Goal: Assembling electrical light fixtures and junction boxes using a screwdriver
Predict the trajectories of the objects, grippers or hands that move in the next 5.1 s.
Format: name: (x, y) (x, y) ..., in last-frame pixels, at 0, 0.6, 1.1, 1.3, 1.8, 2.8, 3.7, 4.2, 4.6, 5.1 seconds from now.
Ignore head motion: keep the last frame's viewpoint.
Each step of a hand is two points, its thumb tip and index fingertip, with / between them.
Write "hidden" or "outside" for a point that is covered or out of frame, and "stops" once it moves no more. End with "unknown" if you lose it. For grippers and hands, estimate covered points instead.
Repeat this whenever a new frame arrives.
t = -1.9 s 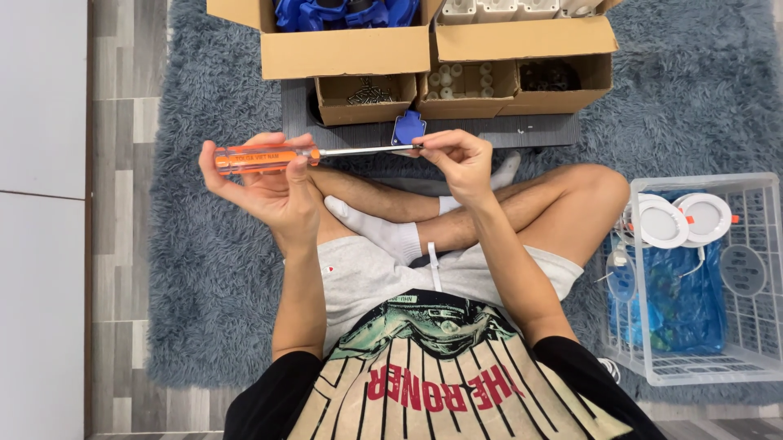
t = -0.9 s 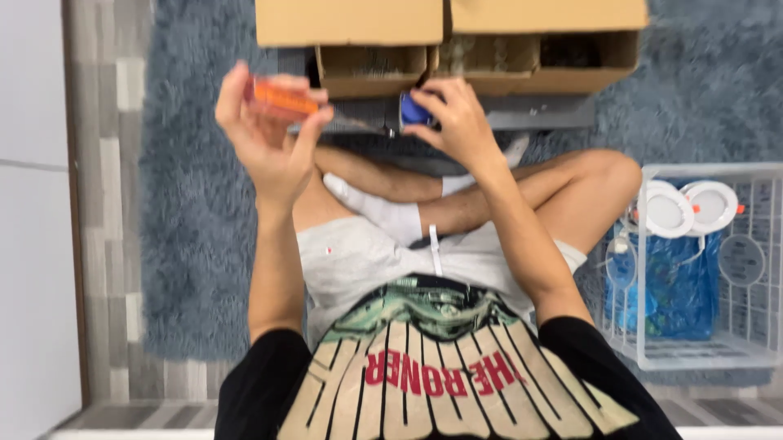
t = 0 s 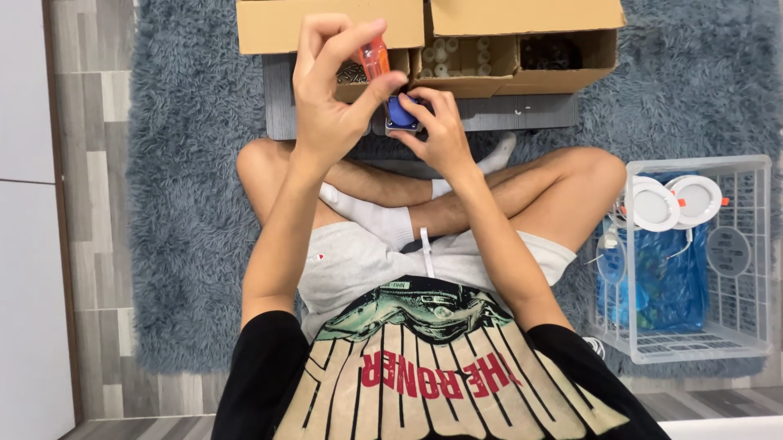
left hand: (407, 77)/(382, 26) (394, 57)/(387, 14) (374, 53)/(385, 15) (399, 67)/(388, 23) (395, 61)/(383, 18) (354, 54)/(372, 21) (363, 53)/(367, 14) (363, 57)/(363, 9) (370, 58)/(368, 10) (373, 62)/(378, 23)

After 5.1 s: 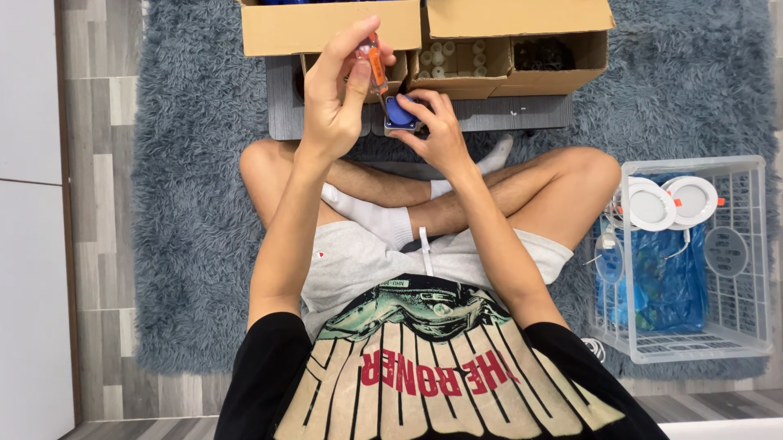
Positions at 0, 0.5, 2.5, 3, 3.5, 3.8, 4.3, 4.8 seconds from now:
orange-handled screwdriver: (377, 71) (373, 61) hidden hidden (152, 373) (289, 145) (322, 95) (347, 82)
left hand: (370, 62)/(375, 24) (390, 69)/(369, 34) unknown
right hand: (391, 134)/(397, 98) (392, 134)/(397, 99) (401, 126)/(408, 88) (398, 124)/(407, 85) (393, 129)/(398, 92) (392, 133)/(398, 98) stops

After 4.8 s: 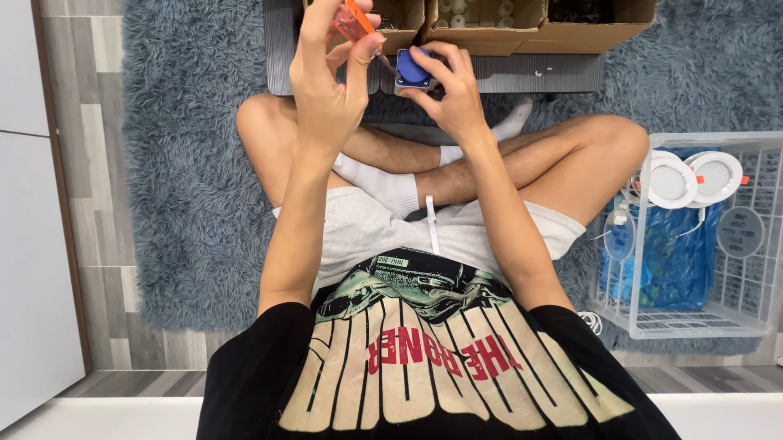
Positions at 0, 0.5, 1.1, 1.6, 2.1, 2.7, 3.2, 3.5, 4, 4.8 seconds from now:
orange-handled screwdriver: (363, 26) (401, 17) (398, 3) (396, 2) (395, 4) (398, 9) (398, 13) (390, 10) (388, 7) (387, 4)
left hand: (380, 38)/outside (432, 32)/outside (430, 13)/outside (423, 11)/outside (417, 8)/outside outside outside (399, 0)/outside (404, 6)/outside (406, 10)/outside

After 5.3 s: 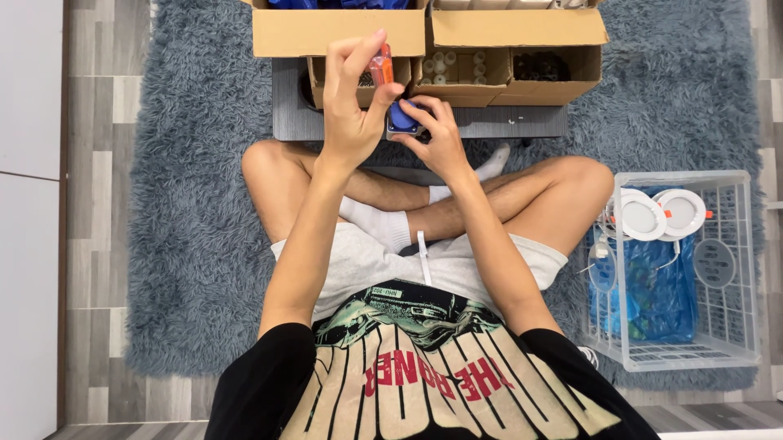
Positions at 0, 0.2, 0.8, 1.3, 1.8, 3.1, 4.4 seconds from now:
orange-handled screwdriver: (383, 71) (385, 69) (389, 77) (391, 77) (396, 75) hidden (388, 243)
white junction box with blue socket cover: (405, 119) (405, 119) (406, 119) (405, 118) (411, 119) (426, 131) (412, 217)
left hand: (404, 79)/(382, 35) (390, 73)/(385, 33) (392, 76)/(390, 36) (390, 76)/(394, 37) (415, 87)/(395, 32) (399, 249)/(401, 243) (413, 240)/(406, 203)
right hand: (393, 138)/(400, 104) (394, 138)/(401, 103) (394, 137)/(401, 103) (394, 137)/(400, 104) (397, 136)/(402, 105) (412, 147)/(438, 105) (417, 219)/(417, 192)

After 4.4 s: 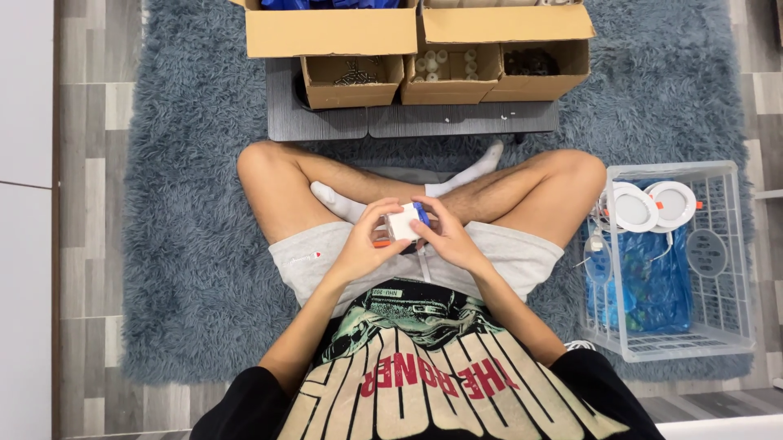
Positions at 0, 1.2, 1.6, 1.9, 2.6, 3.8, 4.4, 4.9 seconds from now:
left hand: (409, 243)/(401, 207) (415, 253)/(410, 208) (395, 226)/(404, 204) (412, 250)/(406, 210) (402, 231)/(410, 205) (417, 245)/(408, 205) (399, 223)/(405, 202) (413, 243)/(405, 206)
right hand: (412, 223)/(412, 197) (415, 233)/(416, 203) (410, 249)/(413, 205) (421, 232)/(416, 200) (412, 252)/(419, 207) (422, 240)/(428, 194) (412, 257)/(417, 211) (415, 251)/(422, 199)

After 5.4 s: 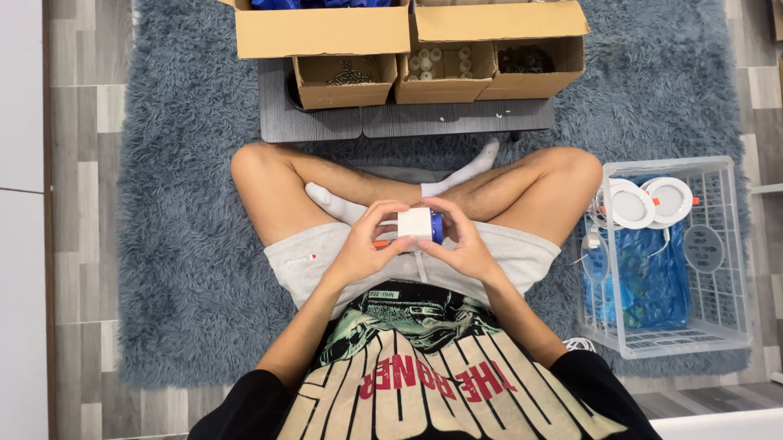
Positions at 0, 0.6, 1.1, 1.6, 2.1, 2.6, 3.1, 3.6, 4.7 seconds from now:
white junction box with blue socket cover: (418, 225) (415, 223) (418, 226) (412, 229) (411, 227) (425, 236) (646, 240) (626, 313) (625, 307)
left hand: (414, 242)/(408, 207) (411, 239)/(404, 206) (415, 254)/(406, 208) (409, 245)/(407, 209) (413, 255)/(401, 204) (421, 254)/(427, 241) (427, 259)/(436, 238) (435, 256)/(441, 241) (397, 313)/(418, 303)
right hand: (417, 249)/(425, 198) (425, 236)/(421, 201) (419, 245)/(424, 201) (416, 249)/(419, 205) (415, 255)/(424, 201) (444, 220)/(422, 207) (650, 253)/(679, 228) (617, 320)/(628, 302) (635, 282)/(650, 272)

